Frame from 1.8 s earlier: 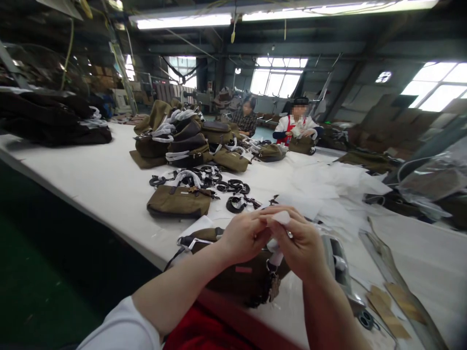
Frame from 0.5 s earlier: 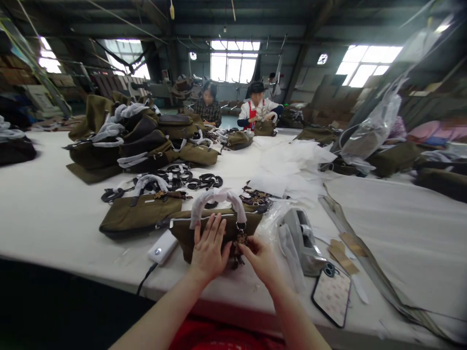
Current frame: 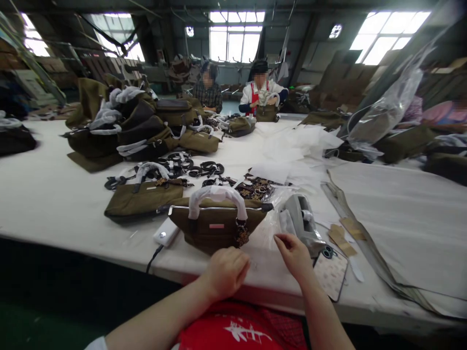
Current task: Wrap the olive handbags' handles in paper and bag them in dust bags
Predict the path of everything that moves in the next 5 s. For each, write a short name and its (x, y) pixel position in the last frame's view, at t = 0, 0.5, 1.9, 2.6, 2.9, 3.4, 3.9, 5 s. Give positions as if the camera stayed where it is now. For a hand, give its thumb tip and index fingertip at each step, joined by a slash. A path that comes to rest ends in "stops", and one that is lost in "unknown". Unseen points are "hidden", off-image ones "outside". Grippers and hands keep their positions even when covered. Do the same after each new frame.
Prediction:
brown flower bag charm: (242, 236) (242, 236) (242, 236) (242, 236) (242, 236) (242, 236) (241, 250) (231, 243)
left hand: (243, 262)/(244, 255) (234, 268)/(239, 264) (212, 264)/(209, 269) (235, 282)/(232, 285) (228, 266)/(226, 271) (228, 232)/(233, 229) (242, 231)/(243, 235) (230, 250)/(233, 236)
right hand: (276, 237)/(275, 238) (260, 247)/(257, 237) (262, 251)/(259, 240) (253, 247)/(246, 244) (272, 253)/(271, 235) (250, 239)/(248, 241) (246, 239)/(243, 246) (244, 240)/(242, 245)

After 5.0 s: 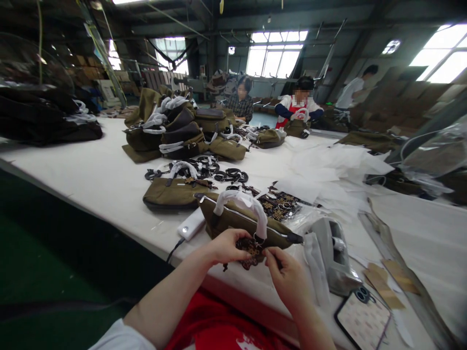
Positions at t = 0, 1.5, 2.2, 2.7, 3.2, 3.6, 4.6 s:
left hand: (251, 259)/(255, 245) (252, 243)/(257, 245) (250, 239)/(252, 249) (250, 239)/(250, 248) (250, 241)/(251, 247) (245, 237)/(247, 244) (248, 239)/(245, 246)
right hand: (267, 252)/(263, 257) (263, 250)/(257, 251) (257, 247)/(253, 260) (256, 247)/(255, 262) (258, 249)/(255, 263) (259, 248)/(256, 262) (250, 247)/(251, 259)

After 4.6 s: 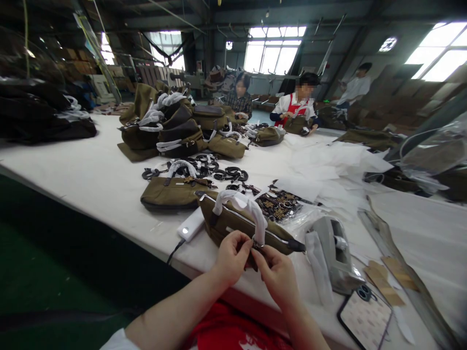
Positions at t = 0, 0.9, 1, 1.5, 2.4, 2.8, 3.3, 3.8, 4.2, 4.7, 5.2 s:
olive handbag with wrapped handles: (244, 225) (244, 227) (244, 227) (245, 228) (245, 224) (244, 231) (248, 237) (253, 239) stops
brown flower bag charm: (252, 261) (249, 263) (250, 263) (253, 259) (257, 258) (253, 255) (258, 258) (266, 264) stops
left hand: (252, 241)/(249, 249) (245, 229)/(243, 229) (241, 232)/(245, 227) (251, 245)/(253, 250) (256, 245)/(256, 238) (252, 223)/(248, 225) (271, 232)/(267, 238) (287, 247)/(278, 249) (285, 245)/(278, 251) (282, 247)/(277, 250) unknown
right hand: (255, 250)/(254, 262) (253, 254)/(255, 271) (254, 254)/(254, 267) (263, 252)/(261, 253) (266, 242)/(263, 243) (277, 247)/(275, 246) (286, 246)/(282, 247) (288, 244)/(280, 247) (289, 242)/(281, 247) (288, 242)/(281, 246) (284, 243)/(279, 247)

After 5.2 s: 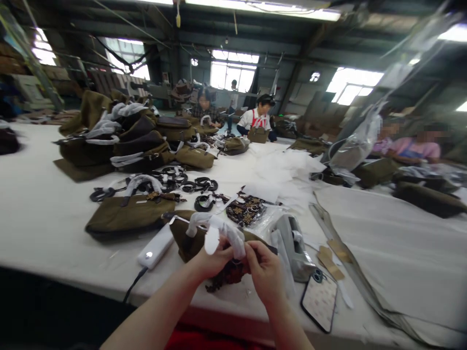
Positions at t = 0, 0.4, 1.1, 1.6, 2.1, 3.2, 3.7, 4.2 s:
brown flower bag charm: (231, 272) (245, 273) (248, 276) stops
brown cardboard hang tag: (331, 265) (331, 265) (334, 258) (358, 258) (254, 290) (179, 253) (189, 253) (194, 264)
right hand: (245, 247)/(242, 252) (246, 248)/(239, 252) (326, 259)/(339, 264) (356, 255)/(355, 257) (252, 285)/(246, 291) (214, 244)/(208, 239) (218, 231)/(214, 232) (207, 238)/(213, 249)

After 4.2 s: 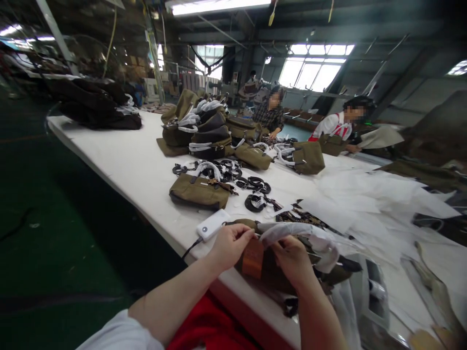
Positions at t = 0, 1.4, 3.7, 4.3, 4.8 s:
olive handbag with wrapped handles: (285, 264) (284, 260) (283, 262) (266, 247) (274, 243)
brown cardboard hang tag: (253, 259) (252, 266) (262, 245) stops
white wrapping paper sheet: hidden hidden hidden (338, 214) (356, 213)
left hand: (254, 230)/(256, 238) (256, 234)/(252, 249) unknown
right hand: (268, 240)/(270, 253) (258, 241)/(252, 243) (321, 265)/(318, 271) (355, 216)/(350, 222) (365, 215)/(363, 218)

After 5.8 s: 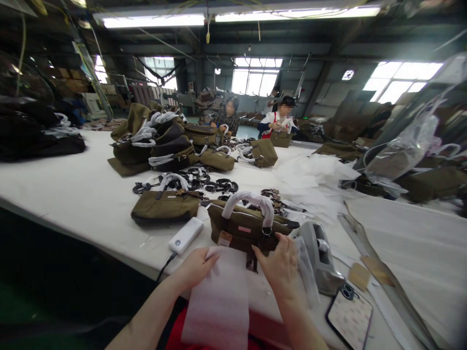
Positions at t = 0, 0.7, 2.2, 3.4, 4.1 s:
brown flower bag charm: (266, 247) (272, 254) (265, 267) (265, 249) hidden
white wrapping paper sheet: (219, 299) (257, 283) (262, 283) (238, 281) (246, 273)
left hand: (219, 255)/(222, 260) (259, 241)/(262, 240) (270, 249)/(271, 246) (266, 255)/(263, 257) (261, 244)/(262, 254)
right hand: (260, 243)/(278, 233) (269, 251)/(271, 242) (264, 247)/(265, 251) (260, 241)/(269, 253) (261, 238)/(263, 250)

